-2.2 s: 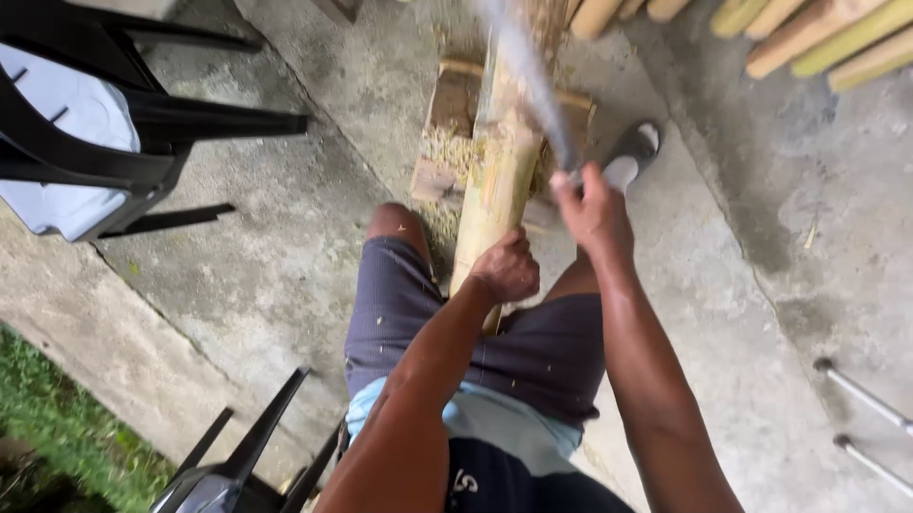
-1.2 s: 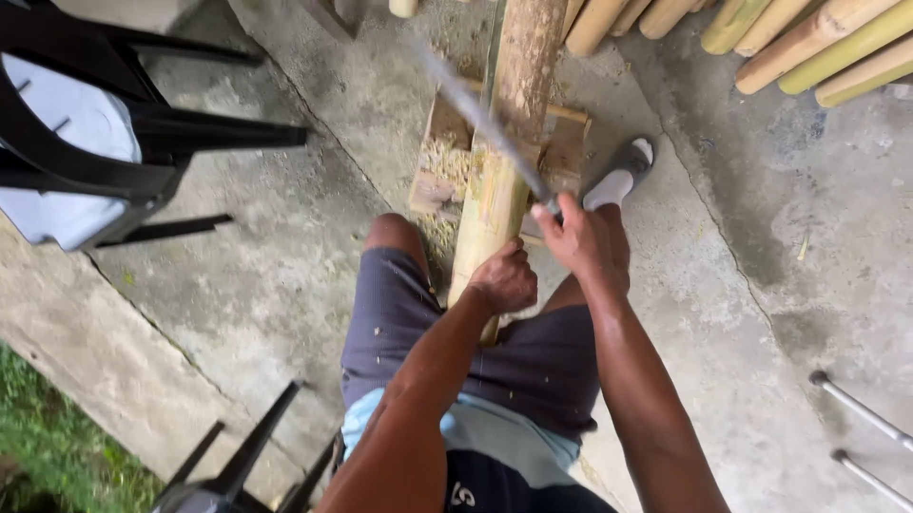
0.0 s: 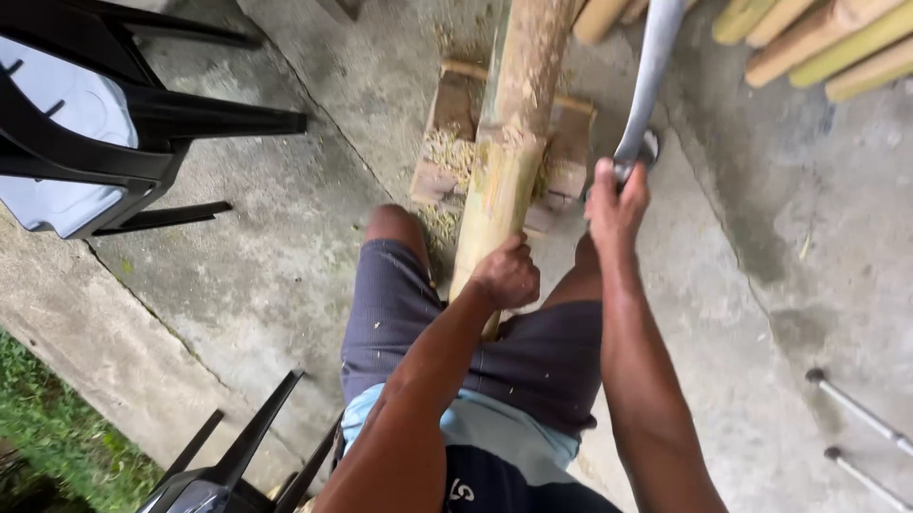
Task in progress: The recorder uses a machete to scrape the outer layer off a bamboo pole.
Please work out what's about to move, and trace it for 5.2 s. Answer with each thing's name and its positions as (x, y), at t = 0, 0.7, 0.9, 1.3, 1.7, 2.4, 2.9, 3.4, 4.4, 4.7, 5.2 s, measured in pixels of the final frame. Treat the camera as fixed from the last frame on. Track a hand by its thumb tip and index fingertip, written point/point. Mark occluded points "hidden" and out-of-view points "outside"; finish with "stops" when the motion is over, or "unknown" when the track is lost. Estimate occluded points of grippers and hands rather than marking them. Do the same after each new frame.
machete: (649, 74) (624, 81) (546, 88) (610, 84) (647, 81) (606, 86) (550, 115) (494, 194) (501, 147) (510, 162) (470, 146)
thick, partly scraped bamboo pole: (509, 148) (506, 149) (504, 149) (508, 152) (511, 150) (511, 151) (509, 148) (512, 162) (513, 155) (504, 160) (495, 160)
left hand: (534, 287)/(512, 285) (530, 285)/(512, 281) (529, 284)/(514, 281) (531, 284)/(514, 281) (530, 284)/(514, 282) (534, 284)/(517, 282) (529, 284)/(515, 284) (529, 309)/(516, 304) (523, 316)/(513, 314) (497, 266)/(437, 230) (494, 264)/(454, 232)
right hand: (597, 152)/(601, 167) (594, 163)/(595, 177) (557, 193)/(574, 205) (575, 177)/(585, 186) (594, 164)/(599, 176) (568, 174)/(579, 179) (558, 189)/(573, 200) (565, 257)/(582, 237) (554, 233)/(571, 228) (565, 242)/(584, 237) (550, 222)/(561, 215)

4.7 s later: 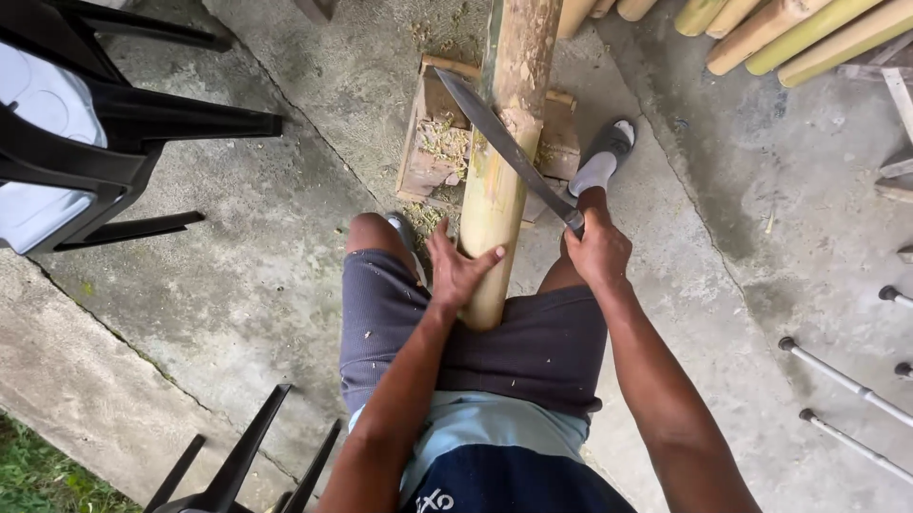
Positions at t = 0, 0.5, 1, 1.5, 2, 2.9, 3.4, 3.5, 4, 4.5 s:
machete: (509, 150) (470, 134) (500, 156) (577, 92) (489, 222) (513, 157) (502, 172) (477, 159) (428, 222) (480, 141)
left hand: (506, 251)/(441, 219) (504, 248)/(457, 220) (533, 286)/(521, 281) stops
right hand: (567, 226)/(585, 220) (553, 206)/(564, 198) (579, 202)/(588, 201) (611, 179)/(627, 173) (597, 223)/(603, 216) (585, 222)/(595, 214) (550, 212)/(565, 210) (546, 215)/(561, 212) (542, 217)/(554, 214) (553, 206)/(566, 201)

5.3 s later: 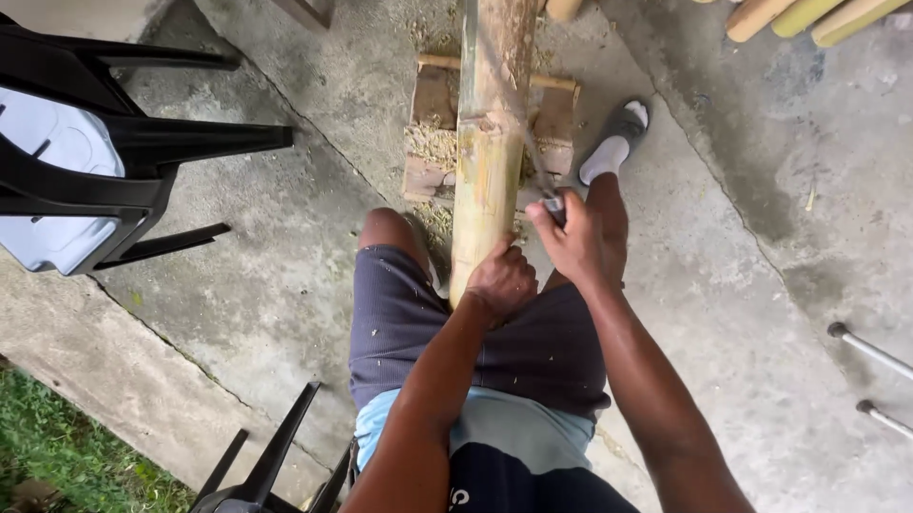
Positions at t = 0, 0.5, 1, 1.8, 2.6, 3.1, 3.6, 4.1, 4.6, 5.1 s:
machete: (516, 114) (626, 76) (492, 106) (478, 100) (496, 89) (471, 110) (443, 140) (464, 100) (514, 56) (496, 67)
right hand: (530, 213)/(548, 212) (553, 167)/(555, 185) (530, 194)/(539, 213) (513, 194)/(526, 206) (547, 169)/(560, 168) (543, 176)/(557, 177) (534, 181)/(545, 177) (541, 168)/(550, 167) (543, 158)/(558, 154) (543, 158)/(554, 163)

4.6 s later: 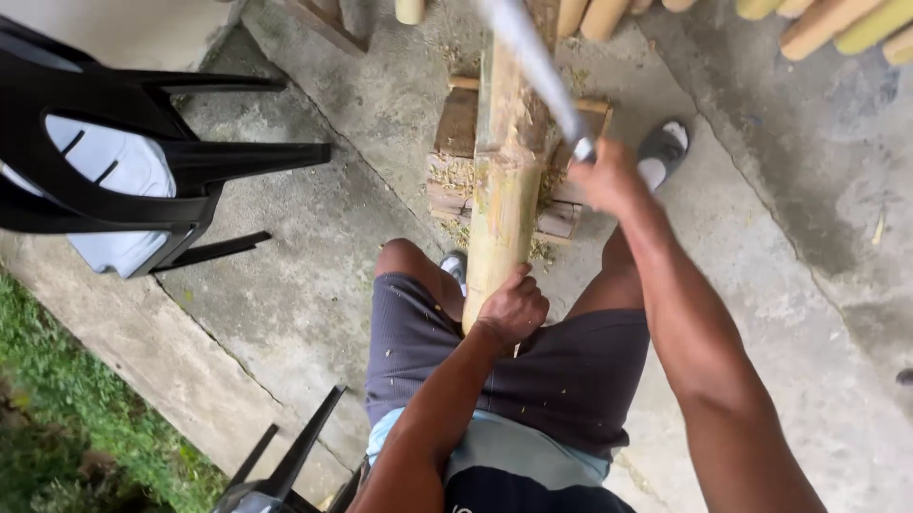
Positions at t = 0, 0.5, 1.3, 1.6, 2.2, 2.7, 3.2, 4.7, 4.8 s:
machete: (542, 74) (524, 85) (480, 134) (482, 178) (501, 170) (515, 181) (515, 182) (498, 169) (489, 190)
left hand: (538, 308)/(528, 305) (538, 306)/(531, 306) (536, 302)/(528, 299) (539, 301)/(530, 301) (542, 323)/(535, 322) (545, 318)/(537, 316) (543, 316)/(537, 316) (544, 327)/(536, 326) (543, 326)/(533, 324)
right hand: (570, 175)/(585, 172) (569, 176)/(581, 180) (552, 209)/(566, 210) (551, 235)/(567, 227) (580, 252)/(598, 244) (581, 276)/(599, 264) (577, 276)/(596, 268) (590, 207)/(599, 204) (590, 210)/(603, 211)

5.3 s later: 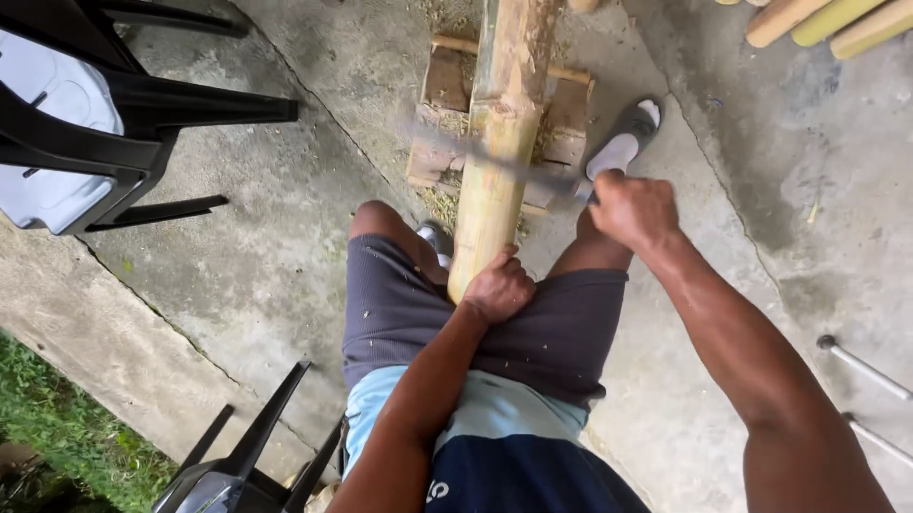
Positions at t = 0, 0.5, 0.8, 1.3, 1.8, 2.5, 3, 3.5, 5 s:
machete: (499, 162) (499, 174) (493, 205) (513, 159) (505, 136) (507, 144) (446, 212) (497, 137) (471, 120)
right hand: (603, 196)/(615, 187) (604, 205)/(611, 206) (596, 223)/(609, 223) (598, 209)/(608, 209) (583, 215)/(597, 216) (534, 233)/(570, 235) (518, 232)/(545, 233) (540, 217)/(568, 217) (530, 194)/(558, 204)

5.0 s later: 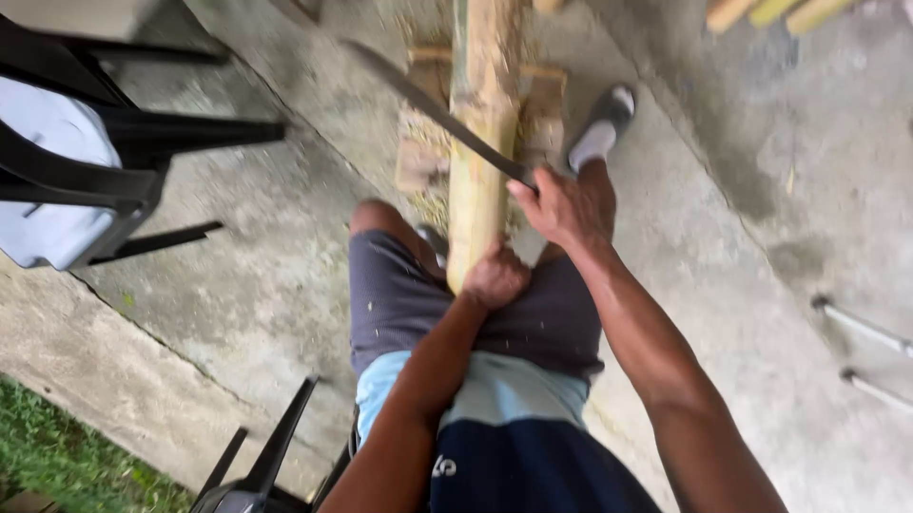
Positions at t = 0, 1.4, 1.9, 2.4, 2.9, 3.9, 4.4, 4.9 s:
machete: (449, 123) (517, 43) (487, 74) (611, 16) (464, 92) (525, 58) (476, 73) (618, 20)
left hand: (518, 276)/(512, 278) (535, 254)/(514, 248) (532, 258)/(513, 256) (534, 255)/(515, 253) (533, 251)/(514, 247) (529, 251)/(513, 252) (519, 252)/(510, 257) (520, 246)/(513, 249)
right hand: (514, 187)/(542, 194) (532, 119)/(551, 131) (546, 142)/(571, 147) (572, 104)/(581, 118) (541, 152)/(558, 155) (543, 140)/(561, 142) (534, 144)/(558, 148) (573, 117)/(580, 130)

